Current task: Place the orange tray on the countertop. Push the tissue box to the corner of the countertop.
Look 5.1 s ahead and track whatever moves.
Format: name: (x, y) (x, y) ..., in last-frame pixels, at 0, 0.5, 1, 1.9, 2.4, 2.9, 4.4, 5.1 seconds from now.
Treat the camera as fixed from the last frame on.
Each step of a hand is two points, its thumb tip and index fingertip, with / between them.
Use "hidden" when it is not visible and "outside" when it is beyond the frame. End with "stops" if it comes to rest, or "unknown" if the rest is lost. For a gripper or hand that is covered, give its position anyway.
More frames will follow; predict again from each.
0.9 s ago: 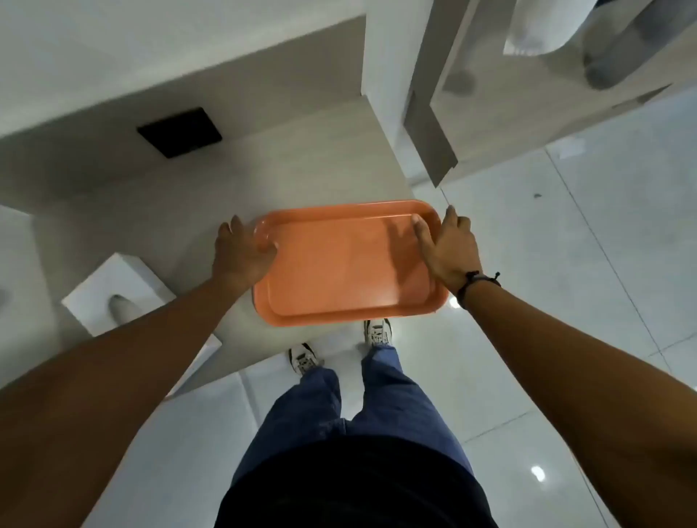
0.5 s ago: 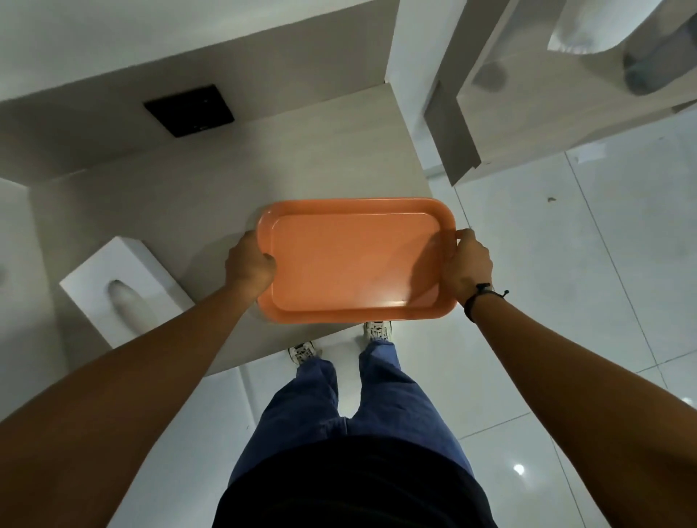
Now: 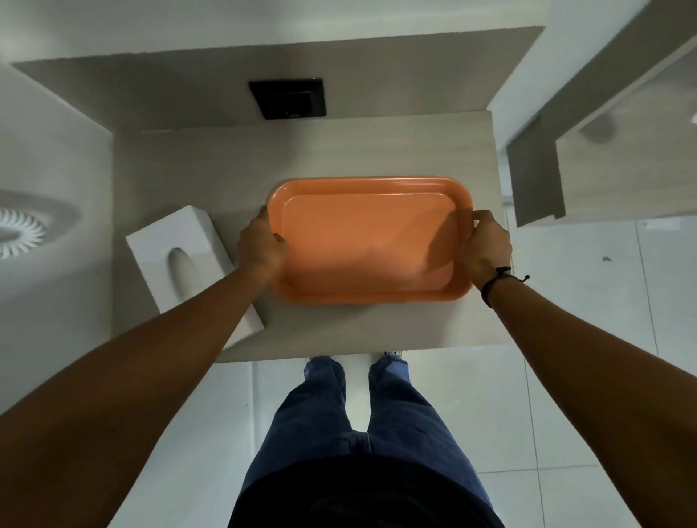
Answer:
orange plastic tray: (370, 240) (350, 214) (348, 213) (346, 173) (338, 175) stops
white tissue box: (190, 281) (190, 281) (190, 281) (190, 281) (190, 281) (188, 282) (137, 196) (129, 185)
left hand: (271, 236)/(270, 214) (253, 212)/(234, 186) (330, 313)/(298, 271) (324, 262)/(292, 225) (272, 255)/(213, 227) (240, 296)/(158, 294) (177, 245)/(103, 222) (176, 256)/(129, 239)
right hand: (471, 222)/(472, 222) (447, 189)/(448, 186) (405, 301)/(414, 263) (399, 260)/(409, 223) (312, 293)/(311, 241) (272, 319)/(262, 269) (212, 266)/(210, 233) (156, 195)/(173, 187)

